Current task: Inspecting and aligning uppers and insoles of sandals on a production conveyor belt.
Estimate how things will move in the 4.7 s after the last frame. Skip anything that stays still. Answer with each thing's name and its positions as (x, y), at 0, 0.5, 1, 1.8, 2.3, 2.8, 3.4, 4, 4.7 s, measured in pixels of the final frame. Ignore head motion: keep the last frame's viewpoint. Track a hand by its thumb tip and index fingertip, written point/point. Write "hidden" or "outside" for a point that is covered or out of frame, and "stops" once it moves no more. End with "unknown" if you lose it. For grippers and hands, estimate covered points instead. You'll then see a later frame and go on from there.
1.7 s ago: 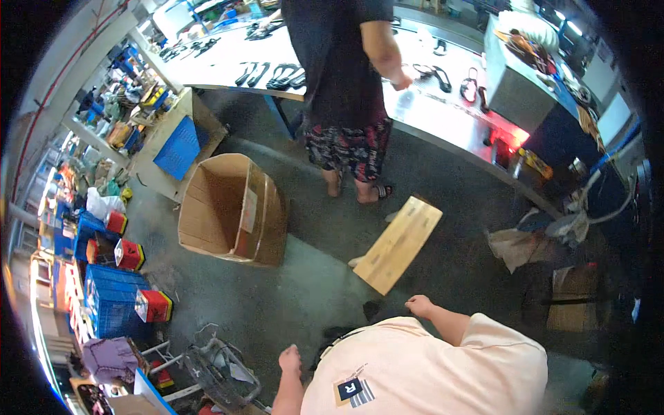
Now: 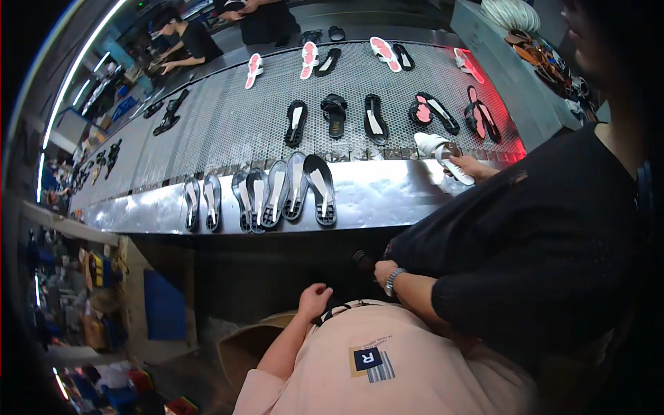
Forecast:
black buckled sandal upper: (334, 114) (334, 114) (334, 114) (334, 114) (334, 114) (334, 114) (334, 110) (342, 115) (368, 152)
black sole with white strip: (296, 122) (296, 122) (296, 122) (296, 122) (296, 122) (296, 122) (296, 122) (296, 122) (266, 95)
black sole with white strip: (321, 190) (321, 190) (326, 186) (295, 186) (232, 197) (255, 203) (263, 217) stops
black sole with white strip: (296, 187) (296, 187) (296, 187) (281, 196) (217, 202) (226, 185) stops
black sole with white strip: (275, 194) (275, 194) (284, 195) (269, 207) (215, 212) (209, 214) (201, 230) stops
black sole with white strip: (257, 198) (257, 198) (261, 189) (242, 193) (211, 190) (206, 186) (209, 176) hidden hidden
black sole with white strip: (243, 199) (243, 199) (247, 196) (240, 201) (198, 212) (194, 217) (188, 232) stops
black sole with white strip: (212, 202) (212, 202) (212, 202) (212, 202) (193, 190) (196, 192) (192, 207) stops
black sole with white strip: (192, 203) (192, 203) (192, 203) (192, 203) (177, 199) (179, 206) stops
left hand: (329, 289)/(323, 285) (288, 216)/(278, 194) (282, 220)/(274, 198) (264, 220)/(256, 201) (205, 221)/(197, 204) (201, 217)/(193, 205) (276, 139)/(265, 136) (300, 114)/(290, 111) (236, 98)/(253, 102)
right hand: (381, 279)/(383, 279) (359, 254)/(362, 263) (325, 206)/(349, 187) (294, 204)/(311, 181) (235, 206)/(238, 188) (252, 216)/(258, 199) (337, 127)/(355, 121) (347, 135)/(354, 133) (373, 177)/(372, 175)

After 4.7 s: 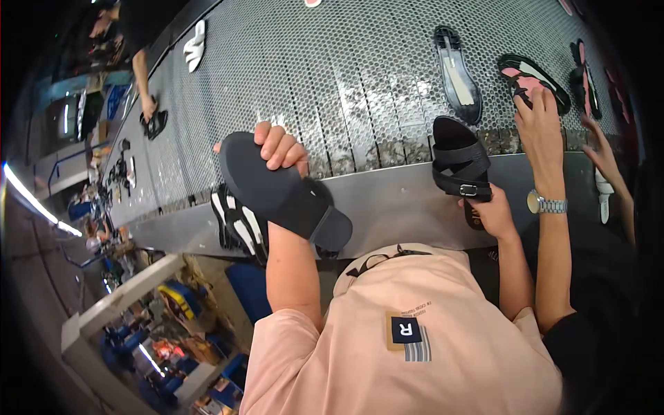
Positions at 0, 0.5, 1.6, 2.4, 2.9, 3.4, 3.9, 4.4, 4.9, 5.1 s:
black buckled sandal upper: (462, 168) (465, 179) (509, 186) (513, 185) (519, 183) (529, 193) (522, 189) (497, 178) (505, 174) (501, 175)
black sole with white strip: (283, 193) (324, 214) (378, 214) (394, 196) (404, 183) stops
black sole with white strip: (456, 76) (456, 76) (456, 76) (461, 70) (452, 66) (479, 146) (467, 169) (480, 147) (504, 166) (502, 167)
left hand: (221, 149)/(256, 147) (253, 160)/(288, 153) (355, 181)/(335, 183) (453, 112)/(427, 94) (419, 98)/(406, 76) (434, 92)/(434, 90) (425, 121)/(435, 122) (472, 142)/(458, 117) (488, 145)/(475, 124) (489, 143)/(479, 125)
right hand: (465, 197)/(464, 192) (475, 204)/(472, 198) (506, 205)/(496, 199) (511, 206)/(505, 203) (515, 202)/(509, 197) (522, 211)/(516, 206) (517, 204)/(509, 206) (496, 197)/(491, 200) unknown

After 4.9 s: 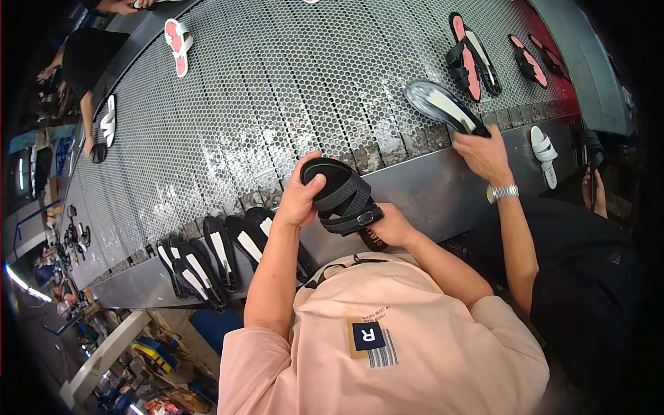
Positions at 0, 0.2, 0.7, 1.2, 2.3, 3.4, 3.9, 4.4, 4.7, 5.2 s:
black buckled sandal upper: (345, 202) (349, 201) (355, 199) (358, 200) (388, 185) (390, 188) (407, 181) (413, 183) (446, 180) (469, 199)
black sole with white strip: (334, 197) (340, 196) (350, 194) (354, 196) (394, 185) (407, 188) (429, 182) (437, 186) (477, 184) (504, 201)
left hand: (325, 176)/(320, 154) (328, 173)/(325, 154) (335, 171)/(332, 154) (339, 175)/(334, 160) (352, 181)/(352, 179) (339, 171)/(341, 171) (432, 204)/(444, 173) (435, 204)/(448, 179) (455, 200)/(464, 168) (470, 216)/(477, 181)

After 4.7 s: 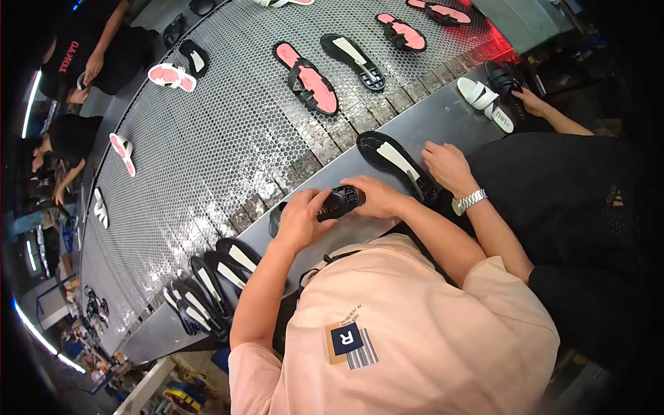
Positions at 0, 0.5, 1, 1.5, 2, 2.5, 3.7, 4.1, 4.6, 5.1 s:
black buckled sandal upper: (320, 207) (336, 221) (345, 220) (350, 214) (349, 206) (358, 170) (367, 166) (379, 155) (383, 152) (382, 146)
black sole with white strip: (327, 207) (340, 220) (349, 220) (352, 215) (349, 208) (358, 172) (368, 167) (380, 156) (384, 154) (382, 148)
left hand: (332, 223)/(329, 191) (345, 236)/(338, 201) (355, 235)/(349, 202) (361, 230)/(356, 197) (372, 180)/(358, 154) (355, 121)/(352, 115) (362, 146)/(361, 147) (363, 168)/(362, 157) (371, 165)/(372, 162) (387, 184)/(385, 173)
right hand: (357, 212)/(344, 183) (362, 233)/(346, 195) (368, 233)/(351, 197) (369, 223)/(359, 191) (381, 170)/(364, 150) (363, 115)/(356, 117) (375, 174)/(366, 172) (382, 158)/(374, 157) (387, 154)/(378, 152) (386, 146)/(378, 146)

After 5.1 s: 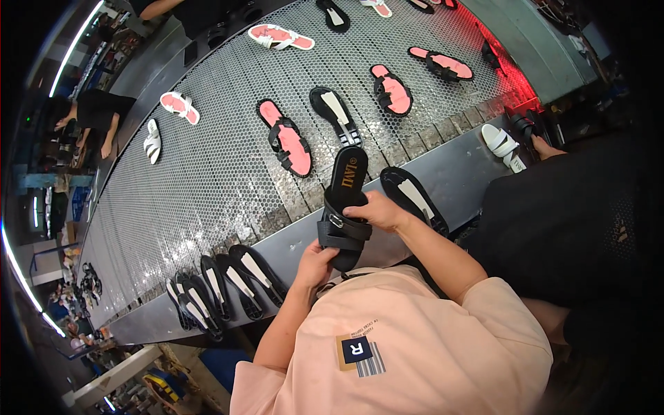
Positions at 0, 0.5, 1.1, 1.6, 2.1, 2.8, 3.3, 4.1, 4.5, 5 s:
black buckled sandal upper: (344, 211) (317, 213) (208, 94) stops
white buckled sandal upper: (503, 147) (503, 147) (506, 147) (505, 148) (483, 156) (470, 164) (420, 179) (392, 195) (396, 195) (398, 194)
black sole with white strip: (344, 213) (317, 215) (209, 95) stops
black sole with white strip: (414, 200) (414, 200) (414, 200) (414, 200) (417, 206) (363, 200) (368, 199) (372, 192) (376, 192) (379, 193)
left hand: (341, 249)/(343, 237) (322, 243)/(324, 232) (233, 174)/(226, 174) (303, 230)/(288, 217) (411, 176)/(398, 161) (338, 173)/(339, 168) (335, 169)/(351, 167) (382, 165)/(372, 152) stops
right hand: (346, 212)/(341, 209) (355, 197)/(349, 201) (507, 162)/(522, 159) (498, 164)/(507, 164) (493, 164)/(509, 153) (486, 171)/(477, 164) (434, 195)/(426, 186) (409, 204)/(404, 199) (412, 200)/(407, 196) (414, 200)/(410, 197)

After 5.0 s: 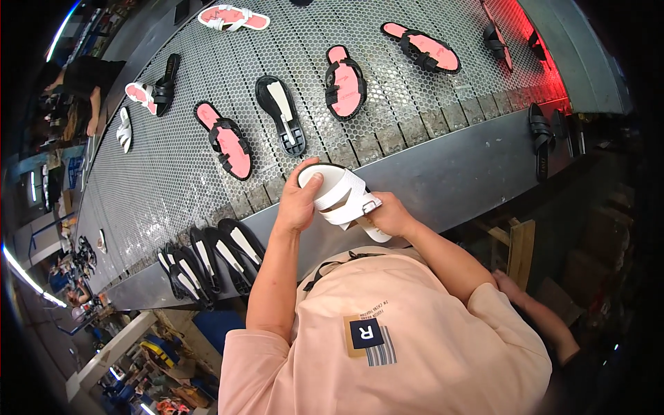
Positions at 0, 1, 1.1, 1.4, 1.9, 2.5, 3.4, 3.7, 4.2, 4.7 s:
white buckled sandal upper: (344, 200) (362, 211) (362, 211) (372, 195) (378, 185) (376, 191) (397, 189) (403, 191) (408, 193) (419, 186)
black sole with white strip: (332, 191) (355, 193) (356, 193) (367, 187) (372, 187) (373, 186) (394, 194) (397, 197) (400, 198) (405, 191)
left hand: (318, 174)/(315, 160) (341, 192)/(338, 187) (342, 191)/(339, 187) (341, 183)/(341, 176) (342, 189)/(342, 197) (387, 215)/(388, 185) (418, 206)/(425, 175) (422, 211)/(428, 177) (426, 210)/(431, 178) (442, 203)/(445, 170)
right hand: (358, 211)/(356, 206) (375, 214)/(379, 210) (376, 214)/(380, 210) (388, 201)/(388, 197) (395, 190)/(394, 187) (409, 197)/(410, 202) (435, 208)/(427, 173) (436, 210)/(428, 175) (440, 211)/(433, 173) (451, 184)/(443, 164)

